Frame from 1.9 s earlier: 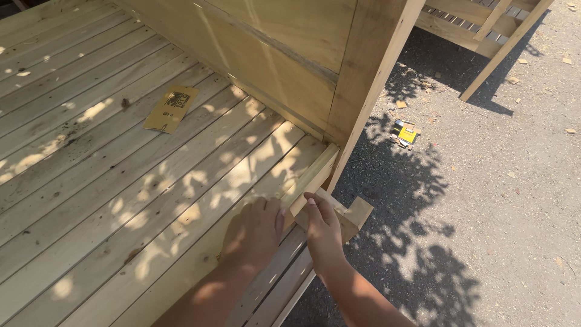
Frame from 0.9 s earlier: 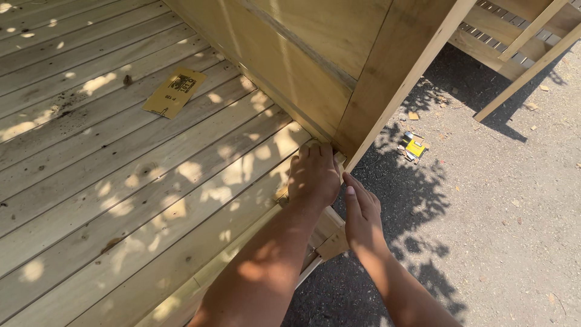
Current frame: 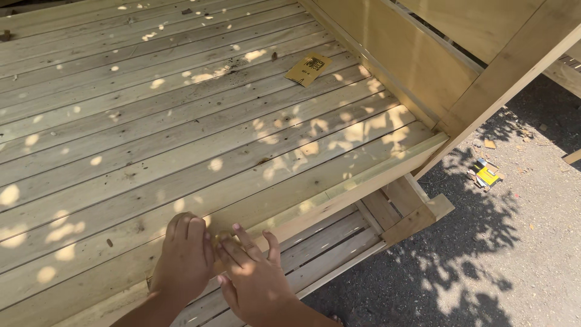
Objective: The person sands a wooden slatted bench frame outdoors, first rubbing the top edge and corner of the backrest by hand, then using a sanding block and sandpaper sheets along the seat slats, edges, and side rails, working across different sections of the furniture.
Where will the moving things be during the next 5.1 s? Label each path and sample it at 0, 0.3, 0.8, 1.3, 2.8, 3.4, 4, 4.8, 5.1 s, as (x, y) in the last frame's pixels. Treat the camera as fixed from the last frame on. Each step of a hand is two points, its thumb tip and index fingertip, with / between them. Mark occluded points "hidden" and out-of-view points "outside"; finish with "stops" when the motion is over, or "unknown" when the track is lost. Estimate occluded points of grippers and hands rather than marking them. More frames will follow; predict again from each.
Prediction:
worn sandpaper piece, black with tan backing: (216, 250) (290, 220) (441, 140) (363, 165) (350, 178) (255, 223) (121, 279) (225, 213) (140, 251)
left hand: (211, 235)/(208, 225) (286, 209)/(281, 196) (435, 134)/(421, 123) (357, 164)/(350, 152) (339, 180)/(331, 175) (250, 219)/(242, 216) (113, 280)/(101, 267) (220, 221)/(212, 209) (133, 260)/(121, 243)
right hand: (227, 277)/(224, 247) (301, 241)/(294, 213) (446, 167)/(435, 150) (373, 192)/(363, 164) (352, 181)/(345, 172) (255, 221)/(256, 216) (128, 277)/(132, 266) (230, 222)/(229, 209) (152, 256)/(151, 244)

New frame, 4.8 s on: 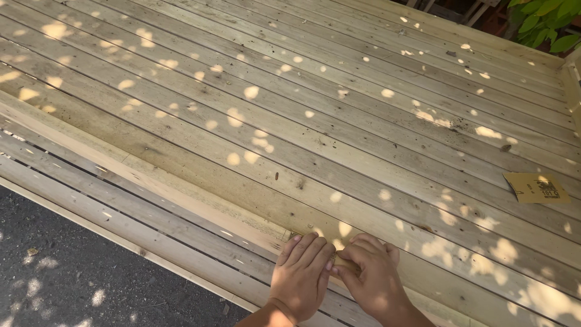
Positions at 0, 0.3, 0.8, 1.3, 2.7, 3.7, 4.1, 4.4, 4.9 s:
worn sandpaper piece, black with tan backing: (338, 260) (256, 219) (208, 190) (337, 234) (279, 200) (272, 202) (252, 195) (303, 221) (349, 245)
left hand: (329, 263)/(331, 245) (247, 222)/(252, 201) (201, 182)/(196, 163) (330, 231)/(323, 214) (269, 190)/(260, 171) (270, 195)/(266, 176) (246, 186)/(241, 167) (285, 202)/(271, 179) (290, 237)/(279, 234)
right hand: (334, 270)/(342, 258) (258, 230)/(265, 220) (210, 196)/(219, 190) (334, 240)/(339, 233) (276, 202)/(283, 202) (271, 208)/(282, 211) (248, 198)/(260, 201) (310, 232)/(319, 226) (360, 256)/(342, 229)

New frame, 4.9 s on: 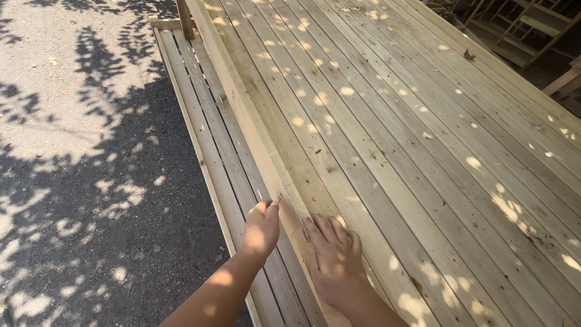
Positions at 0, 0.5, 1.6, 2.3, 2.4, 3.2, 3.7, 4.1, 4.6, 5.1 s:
worn sandpaper piece, black with tan backing: (309, 234) (317, 221) (309, 212) (292, 196) (303, 207) (409, 305) (447, 268) (456, 269) (455, 262) (455, 262)
yellow 3M sandpaper sheet: hidden hidden hidden hidden hidden outside outside outside (395, 279) (231, 155)
left hand: (275, 204)/(272, 201) (260, 191)/(256, 189) (244, 174)/(245, 175) (249, 163)/(244, 158) (252, 158)/(247, 149) (402, 308)/(417, 299) (448, 269)/(461, 264) (448, 262)/(470, 247) (360, 285)/(448, 281) (229, 179)/(263, 171)
right hand: (312, 252)/(312, 216) (311, 218)/(313, 204) (295, 202)/(310, 175) (278, 184)/(297, 159) (266, 164)/(284, 141) (461, 294)/(461, 296) outside outside (423, 292)/(424, 284) (306, 312)/(338, 310)

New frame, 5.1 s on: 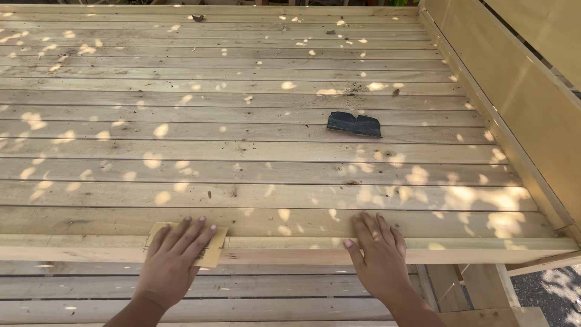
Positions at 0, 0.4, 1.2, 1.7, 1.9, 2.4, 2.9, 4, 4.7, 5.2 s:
yellow 3M sandpaper sheet: (189, 243) (298, 247) (158, 258) (162, 255) (205, 253) (182, 256) (167, 253) (170, 254) (186, 253) (200, 253)
left hand: (202, 264)/(218, 223) (303, 259)/(326, 235) (171, 273)/(200, 255) (184, 271)/(211, 253) (204, 272)/(232, 255) (194, 277)/(225, 257) (188, 275)/(219, 253) (191, 276)/(221, 256) (198, 276)/(227, 256) (210, 278)/(237, 259)
right hand: (350, 241)/(357, 217) (363, 235)/(362, 214) (335, 226)/(377, 242) (329, 229)/(374, 240) (329, 230)/(373, 239) (328, 230)/(372, 237) stops

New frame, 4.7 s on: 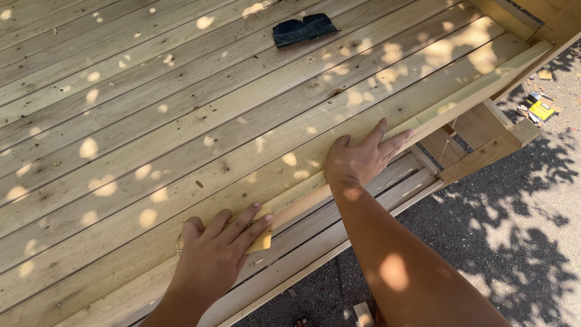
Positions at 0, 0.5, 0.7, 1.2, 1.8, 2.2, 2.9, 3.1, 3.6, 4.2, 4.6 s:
yellow 3M sandpaper sheet: (231, 233) (243, 227) (222, 240) (220, 236) (259, 216) (192, 255) (227, 235) (211, 248) (304, 192) (406, 129) (308, 190)
left hand: (250, 251)/(268, 215) (260, 246)/(276, 213) (245, 253)/(259, 219) (244, 249)/(259, 209) (278, 225)/(288, 192) (223, 252)/(231, 219) (243, 246)/(257, 211) (238, 254)/(249, 218) (251, 229)/(248, 202) (421, 140)/(434, 106) (323, 197)/(337, 163)
right hand: (345, 139)/(388, 121) (345, 138)/(388, 120) (346, 138)/(389, 119) (350, 134)/(391, 114) (353, 129)/(389, 111) (354, 128)/(387, 110) (353, 130)/(389, 112) (352, 133)/(388, 114) (349, 131)/(388, 118) (487, 124)/(495, 120) (389, 141)/(406, 120)

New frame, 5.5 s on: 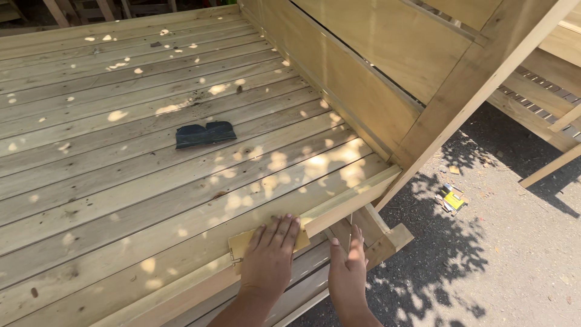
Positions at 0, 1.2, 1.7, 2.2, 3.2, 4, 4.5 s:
yellow 3M sandpaper sheet: (268, 243) (130, 315) (122, 319) (341, 199) (330, 199) (374, 239) (363, 200)
left hand: (287, 247)/(295, 218) (159, 317)/(181, 277) outside/(181, 299) (346, 213)/(360, 204) (344, 216)/(359, 207) (329, 167)/(329, 159) (325, 184)/(330, 168)
right hand: (335, 241)/(356, 227) (282, 280)/(305, 262) (272, 310)/(297, 292) (360, 248)/(369, 245) (379, 212)/(369, 208) (352, 246)/(379, 235) (357, 198)/(356, 196)

